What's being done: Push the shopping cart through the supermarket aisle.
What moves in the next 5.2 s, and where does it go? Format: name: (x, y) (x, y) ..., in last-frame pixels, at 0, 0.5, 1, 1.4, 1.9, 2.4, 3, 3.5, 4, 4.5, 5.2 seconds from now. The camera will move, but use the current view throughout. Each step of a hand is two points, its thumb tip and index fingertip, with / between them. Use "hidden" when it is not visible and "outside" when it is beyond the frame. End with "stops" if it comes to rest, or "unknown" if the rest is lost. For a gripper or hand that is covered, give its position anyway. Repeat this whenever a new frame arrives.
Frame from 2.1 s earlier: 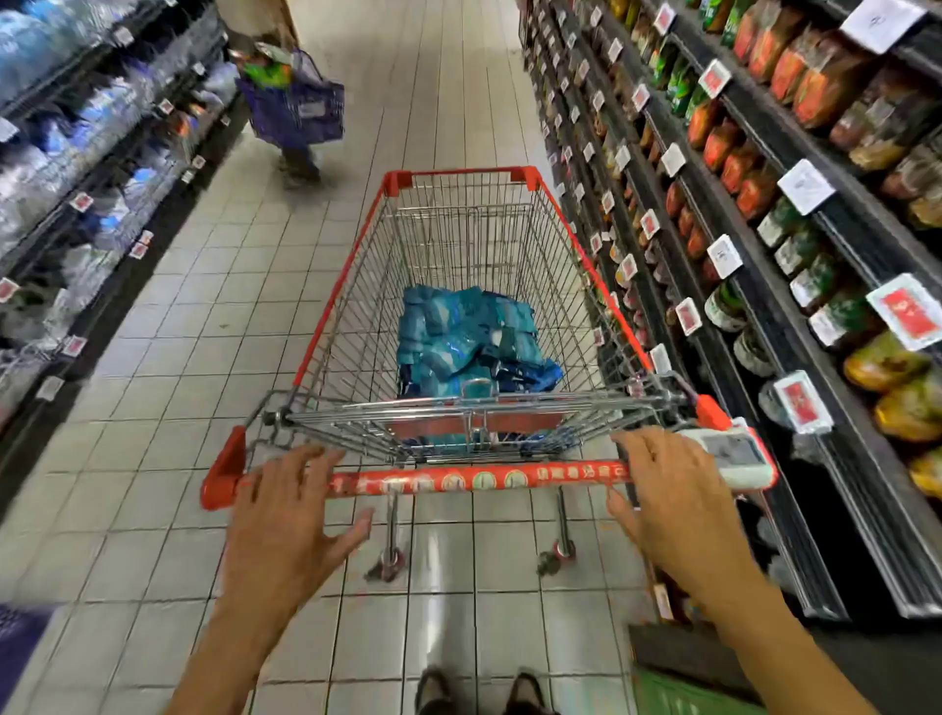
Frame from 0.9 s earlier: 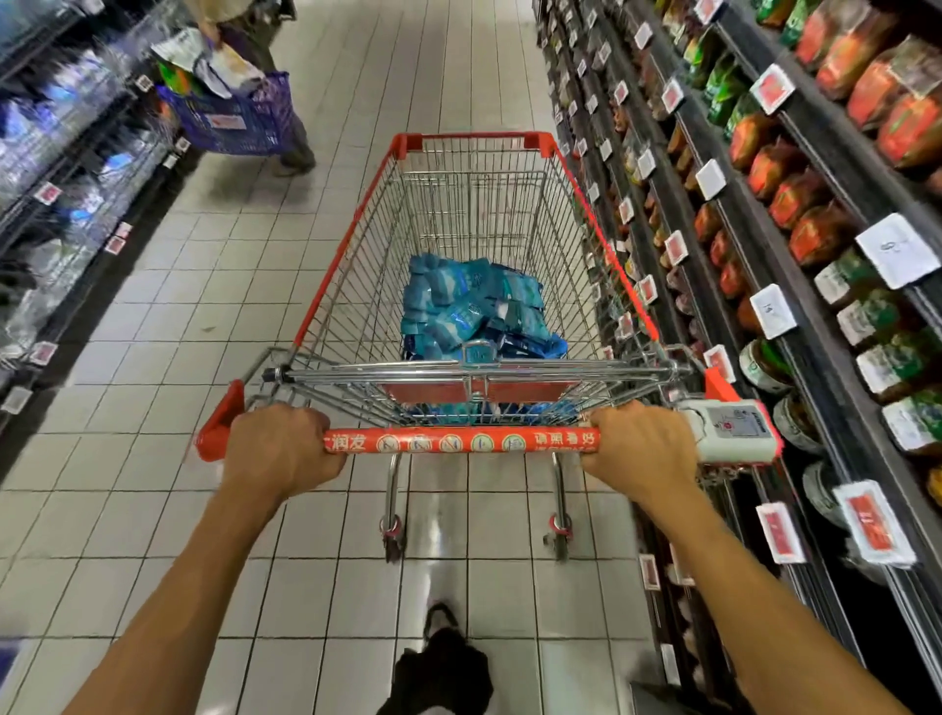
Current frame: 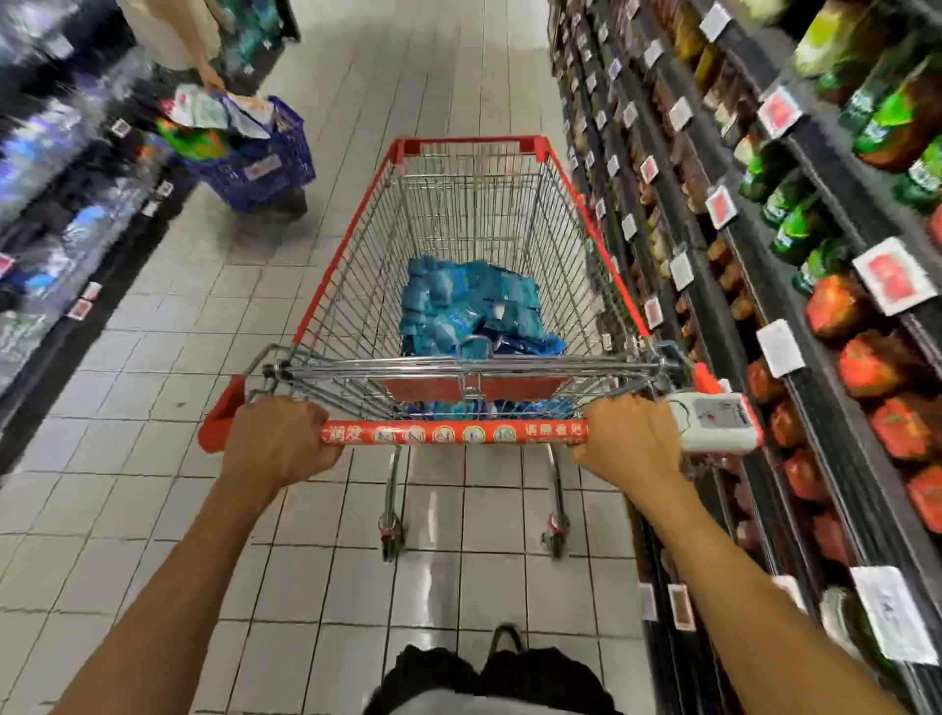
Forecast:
red-trimmed wire shopping cart: (471, 313) (464, 179) (460, 94) (472, 42) outside outside outside outside outside outside outside
left hand: (339, 437)/(306, 443) (359, 283)/(337, 275) (377, 174)/(358, 166) (398, 115)/(385, 107) (409, 53)/(395, 47) (410, 10)/(399, 3) outside outside outside outside outside
right hand: (574, 440)/(598, 438) (552, 277)/(564, 273) (529, 174)/(541, 172) (529, 111)/(540, 107) (521, 52)/(528, 50) (508, 6)/(515, 4) outside outside outside outside outside

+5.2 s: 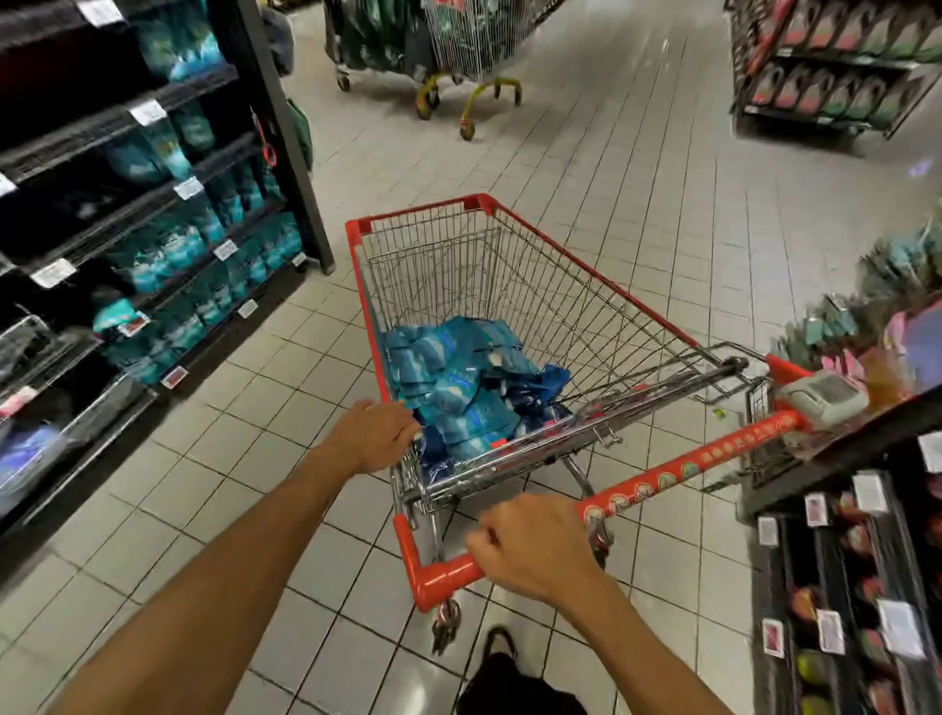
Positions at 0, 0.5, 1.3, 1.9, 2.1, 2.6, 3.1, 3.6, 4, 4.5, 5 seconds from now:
red-trimmed wire shopping cart: (508, 376) (523, 350) (556, 358) (539, 371) (532, 363) (518, 337) (486, 284) (453, 255) (429, 239) (437, 247) (428, 251)
left hand: (416, 424)/(415, 430) (421, 348)/(425, 345) (391, 229)/(401, 245) (395, 221)/(388, 234) (389, 212)/(380, 225) (375, 206)/(361, 215) (338, 180)/(331, 196) (300, 169)/(297, 176) (288, 162)/(287, 163) (295, 158)/(292, 170) (281, 170)/(276, 176)
right hand: (474, 528)/(502, 544) (401, 384)/(416, 375) (419, 303)/(428, 310) (409, 259)/(418, 266) (400, 244)/(413, 261) (392, 234)/(408, 246) (371, 211)/(386, 217) (346, 158)/(374, 182) (331, 147)/(357, 172) (335, 152)/(363, 179) (322, 159)/(352, 183)

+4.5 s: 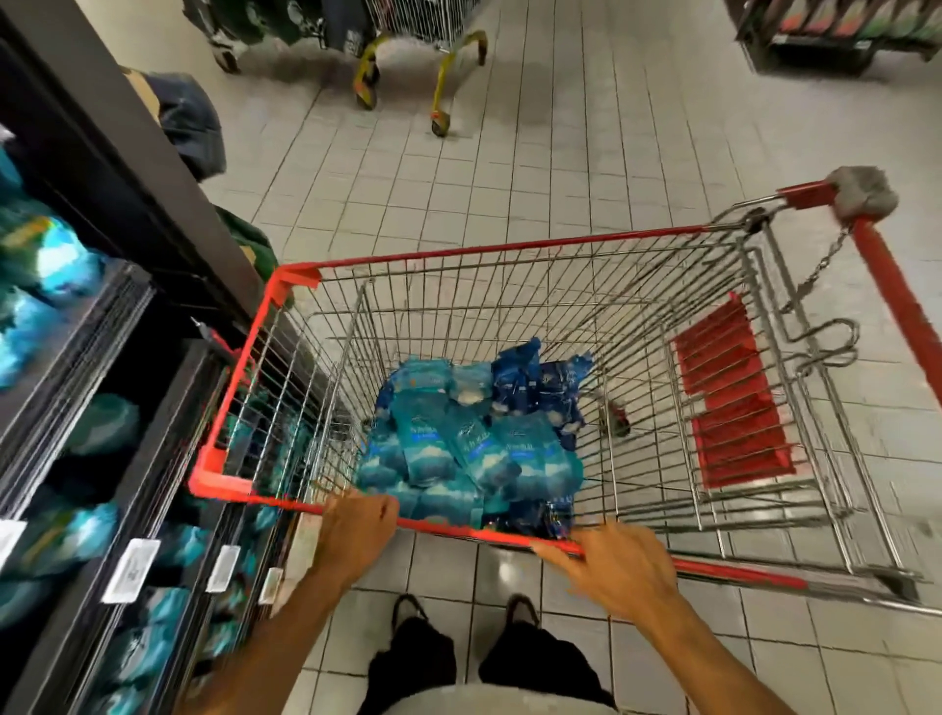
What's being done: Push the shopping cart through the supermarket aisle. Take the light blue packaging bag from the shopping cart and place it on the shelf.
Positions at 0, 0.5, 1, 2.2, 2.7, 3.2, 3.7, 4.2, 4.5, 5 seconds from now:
red-trimmed wire shopping cart: (545, 410) (539, 427) (517, 445) (491, 485) stops
light blue salt bag: (424, 439) (424, 439) (424, 439) (424, 439) (382, 487) (390, 490) (369, 471) (180, 575) outside outside
light blue salt bag: (480, 451) (480, 451) (480, 451) (480, 451) (480, 451) (424, 489) (403, 477) (245, 559) outside outside
left hand: (384, 497)/(384, 522) (376, 558)/(374, 587) (336, 590)/(331, 624) (354, 525)/(346, 539) (398, 506)/(355, 509) (404, 507)/(388, 507) (380, 476)/(362, 469) (204, 585)/(172, 565) outside outside
right hand: (536, 549)/(586, 555) (536, 610)/(597, 612) (495, 671)/(560, 667) (468, 546)/(491, 529) (439, 521)/(470, 496) (438, 534)/(458, 522) (434, 501)/(440, 495) (319, 537)/(324, 510) (130, 708)/(141, 663) outside

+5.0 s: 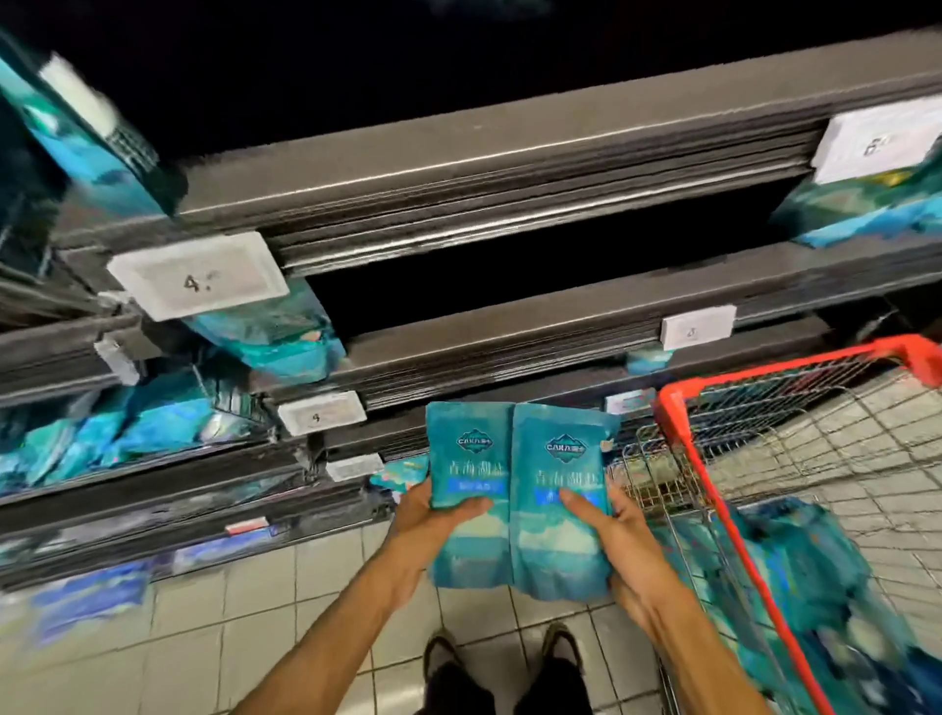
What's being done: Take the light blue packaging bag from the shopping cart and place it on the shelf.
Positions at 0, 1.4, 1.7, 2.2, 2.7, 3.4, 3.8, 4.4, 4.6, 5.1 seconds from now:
light blue salt bag: (471, 494) hidden hidden (372, 408) (360, 418) stops
light blue salt bag: (562, 501) (426, 394) (415, 397) (398, 403) (405, 405) stops
right hand: (558, 500)/(556, 479) (420, 379)/(429, 360) unknown

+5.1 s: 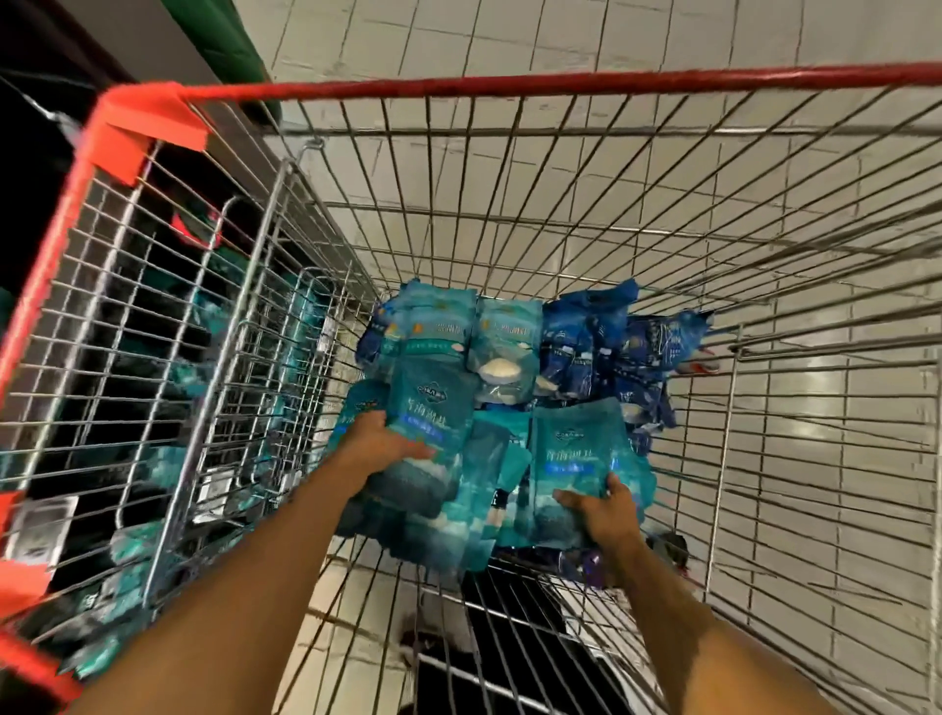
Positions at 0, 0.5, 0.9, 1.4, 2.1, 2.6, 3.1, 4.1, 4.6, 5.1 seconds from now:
light blue salt bag: (424, 435) (373, 414) outside outside outside outside outside outside outside outside
light blue salt bag: (574, 469) (554, 420) (256, 542) outside outside outside outside outside outside outside
left hand: (436, 453)/(398, 429) (331, 492)/(335, 457) outside outside outside outside outside outside outside outside
right hand: (553, 498)/(580, 486) (526, 549)/(560, 461) unknown

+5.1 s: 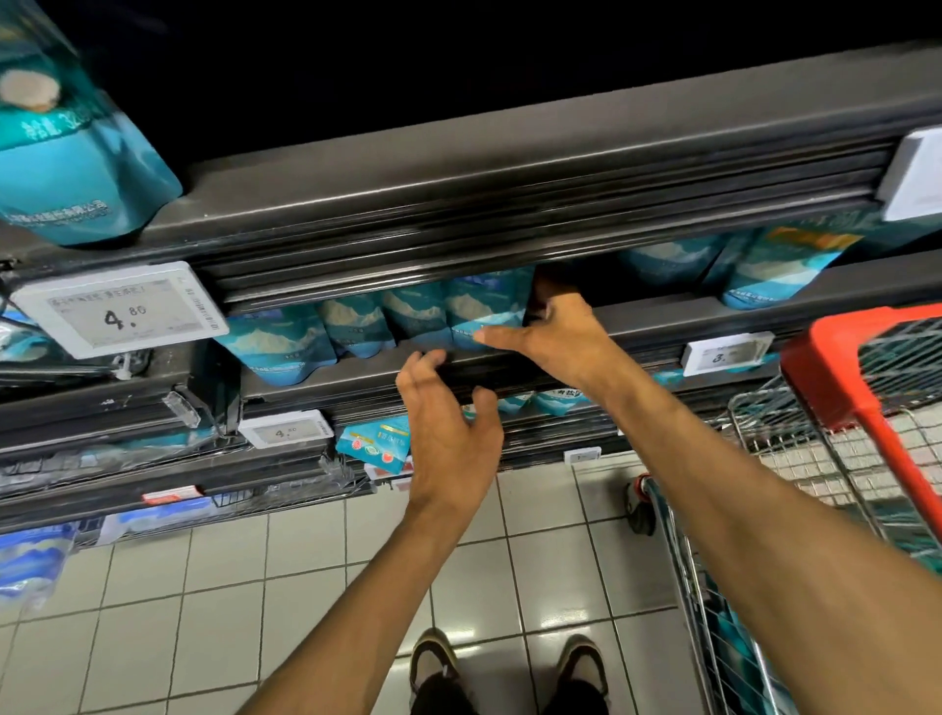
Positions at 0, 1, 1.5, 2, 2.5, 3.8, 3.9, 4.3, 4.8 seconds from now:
light blue salt bag: hidden hidden (851, 565) (844, 598) outside (439, 491) (437, 493) (440, 506) (456, 491)
light blue salt bag: hidden hidden outside outside outside (635, 311) (620, 301) (565, 288) (561, 292)
left hand: (478, 387)/(448, 348) outside (855, 585)/(819, 565) (881, 665)/(828, 590) outside (483, 520)/(471, 477) (481, 524)/(464, 484) (476, 535)/(464, 504) (494, 517)/(479, 484)
right hand: (471, 337)/(487, 311) outside (926, 653)/outside (904, 684)/(936, 703) outside (596, 325)/(618, 303) (589, 306)/(614, 291) (534, 305)/(552, 301) (526, 320)/(540, 309)

